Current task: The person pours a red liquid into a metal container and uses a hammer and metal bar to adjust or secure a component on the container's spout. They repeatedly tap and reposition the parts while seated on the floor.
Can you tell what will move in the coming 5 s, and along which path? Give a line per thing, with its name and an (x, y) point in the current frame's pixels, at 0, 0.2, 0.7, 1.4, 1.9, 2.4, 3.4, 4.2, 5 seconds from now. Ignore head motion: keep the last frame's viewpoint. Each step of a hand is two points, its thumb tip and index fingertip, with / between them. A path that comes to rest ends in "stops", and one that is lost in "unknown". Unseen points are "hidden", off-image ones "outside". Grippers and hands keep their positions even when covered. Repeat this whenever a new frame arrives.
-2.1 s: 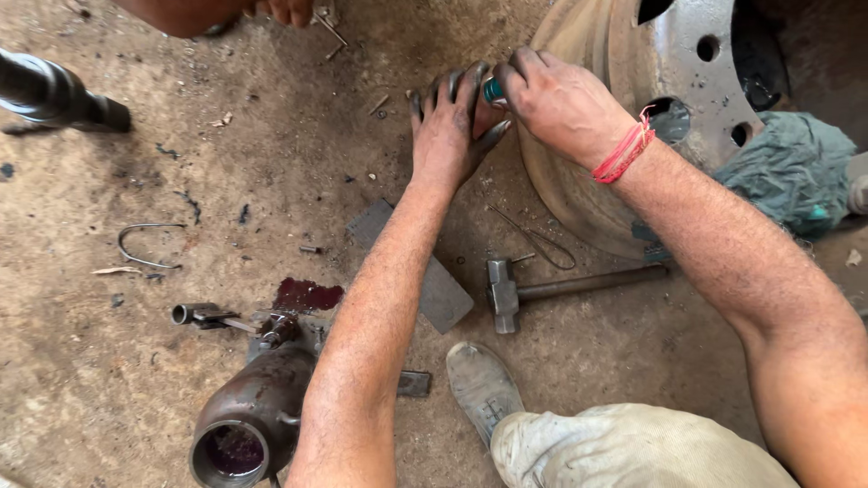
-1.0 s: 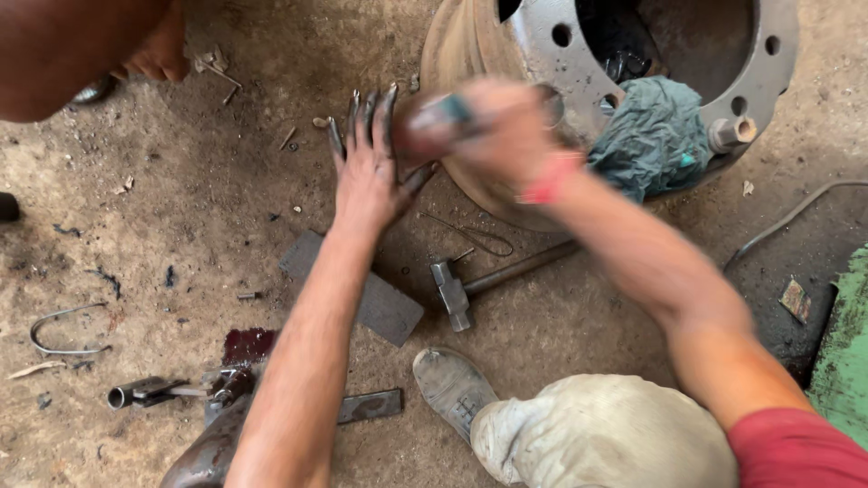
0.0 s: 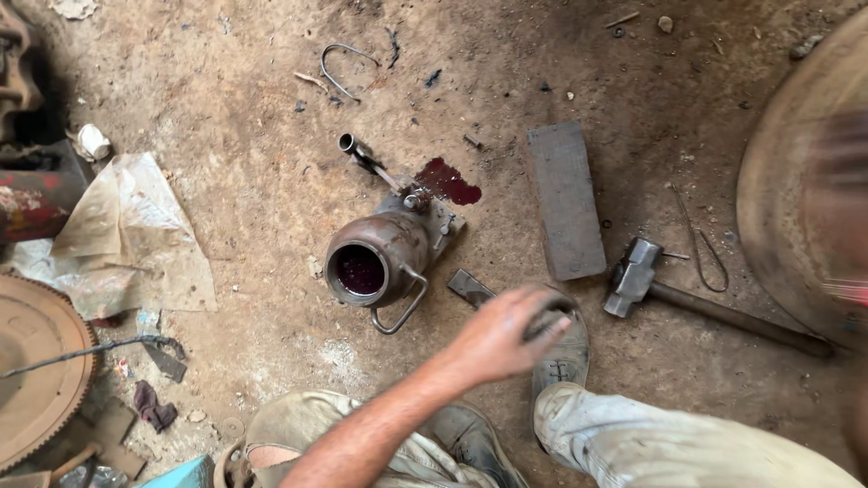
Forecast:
metal pump lever socket: (359, 153) (359, 153) (359, 153) (355, 151) (373, 162) (374, 181) (383, 193) (392, 208) (387, 205)
small metal pin: (472, 141) (472, 141) (472, 141) (472, 141) hidden hidden hidden (419, 187) hidden
left hand: (562, 327)/(559, 302) (515, 312)/(511, 293) (311, 162)/(304, 136) (352, 154)/(345, 133) (381, 174)/(364, 150) (383, 194)/(364, 160) (402, 206)/(354, 144) (411, 210)/(381, 169) (413, 209)/(375, 170)
right hand: (693, 179)/(709, 168) (511, 179)/(514, 165) (465, 142)/(469, 135) (493, 194)/(488, 190) (506, 253)/(511, 252) (503, 258)/(508, 255) (505, 239)/(508, 237) (433, 194)/(429, 180) (422, 181)/(414, 177)

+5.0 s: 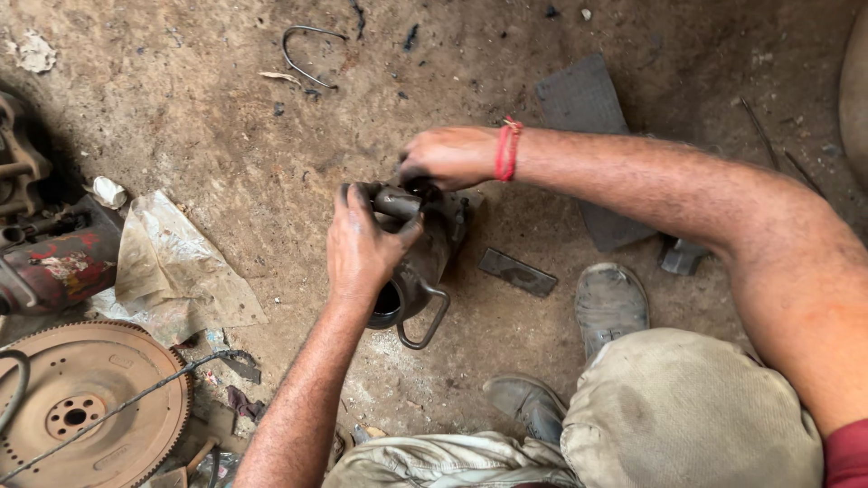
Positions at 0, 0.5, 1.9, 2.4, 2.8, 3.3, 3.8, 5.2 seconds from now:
metal pump lever socket: (397, 203) (410, 204) (397, 206) (417, 173) (433, 146) (455, 112) stops
left hand: (416, 226)/(363, 192) (429, 233)/(378, 194) (424, 230)/(365, 185) (437, 201)/(385, 151) (432, 199)/(388, 157) (360, 207)/(301, 187) (46, 361)/(32, 362) (221, 286)/(218, 285)
right hand: (421, 184)/(411, 181) (422, 191)/(420, 183) (404, 185)/(428, 184) (421, 152)/(437, 157) (431, 153)/(431, 154) (427, 147)/(420, 136) (497, 331)/(489, 311) (328, 401)/(341, 391)

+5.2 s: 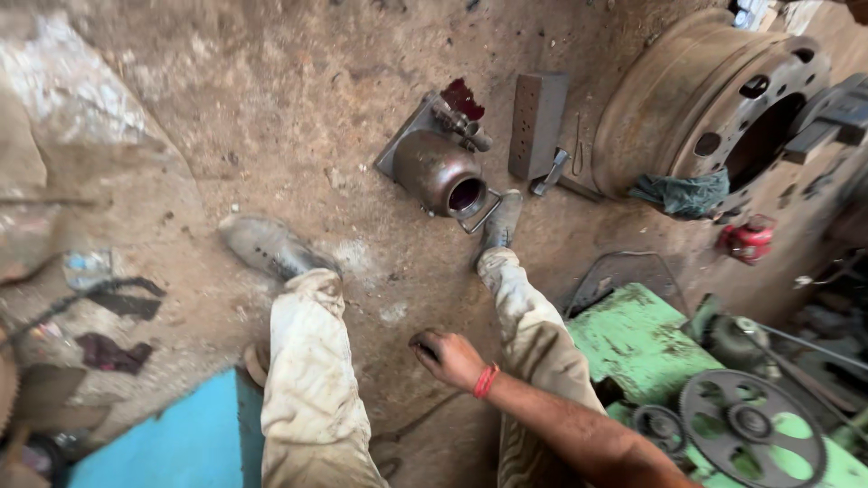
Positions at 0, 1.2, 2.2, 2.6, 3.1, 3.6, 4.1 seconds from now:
metal pump lever socket: (465, 129) (465, 129) (436, 169) (441, 155) (441, 164) stops
left hand: (64, 298)/(43, 298) (438, 447)/(435, 400) (457, 150)/(448, 140) (435, 137)/(435, 125) (433, 143)/(433, 133) (436, 143)/(439, 136) (443, 151)/(443, 143)
right hand: (413, 352)/(412, 346) (470, 361)/(469, 358) (446, 182)/(442, 182) (445, 173)/(440, 173) (440, 177)/(435, 169) stops

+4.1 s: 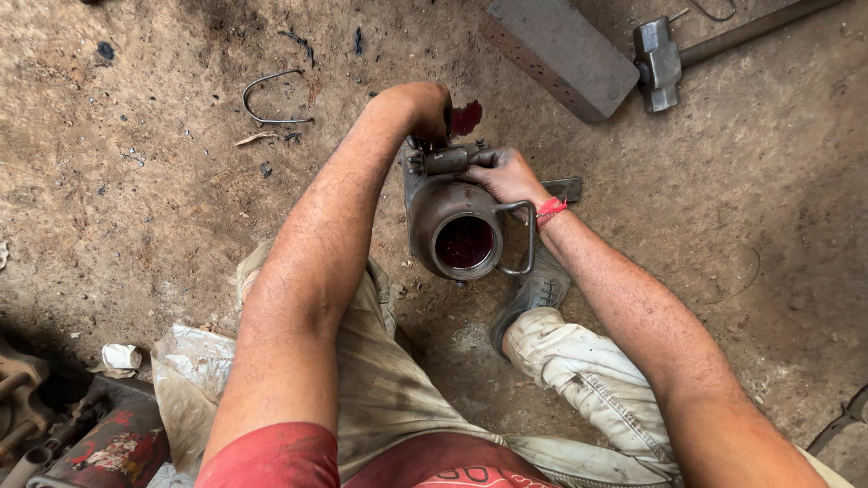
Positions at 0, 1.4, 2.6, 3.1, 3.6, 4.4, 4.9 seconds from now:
left hand: (437, 146)/(439, 131) (434, 186)/(435, 145) (428, 180)/(436, 138) (429, 177)/(439, 141) (434, 187)/(434, 149) (450, 176)/(437, 146) (451, 174)/(435, 143)

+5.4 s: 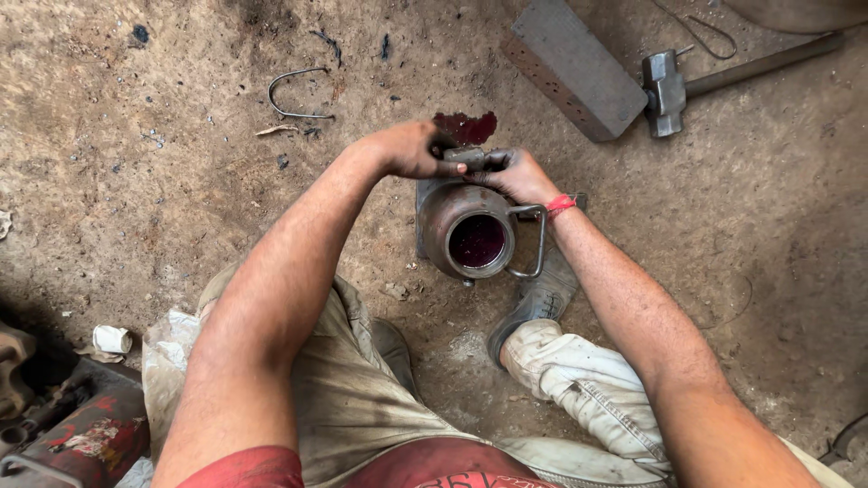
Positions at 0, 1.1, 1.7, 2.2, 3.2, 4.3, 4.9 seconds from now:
left hand: (464, 180)/(453, 144) (440, 179)/(438, 179) (448, 178)/(437, 179) (450, 183)/(449, 185) (455, 182)/(456, 188) (419, 256)/(412, 232) (441, 302)/(397, 215)
right hand: (470, 179)/(468, 167) (467, 180)/(463, 169) (475, 179)/(474, 167) (473, 180)/(473, 170) (477, 182)/(477, 172) (527, 190)/(551, 217) (515, 217)/(507, 237)

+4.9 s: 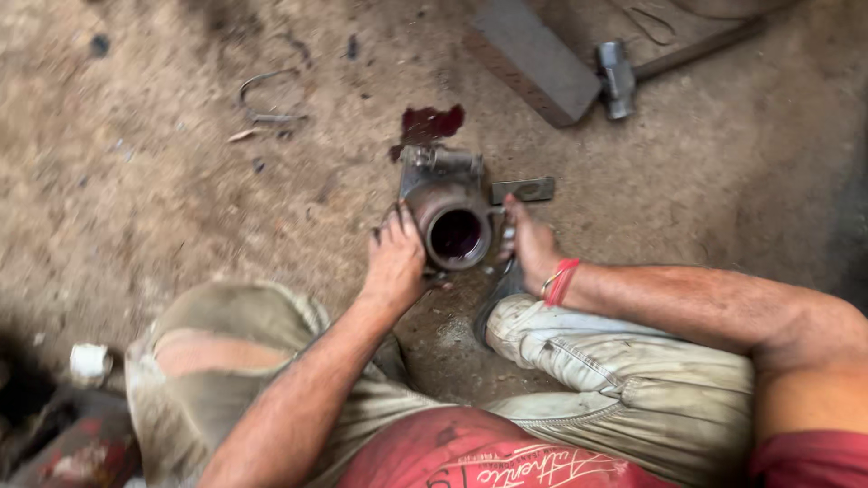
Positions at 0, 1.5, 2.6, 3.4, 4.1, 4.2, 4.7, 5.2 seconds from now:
green rag: hidden outside (591, 374) outside outside outside hidden outside
metal hydraulic jack body: (449, 222) (347, 306) (347, 306) (347, 306) (347, 306) (347, 306) hidden hidden
left hand: (443, 290)/(393, 207) (481, 169)/(456, 138) outside unknown

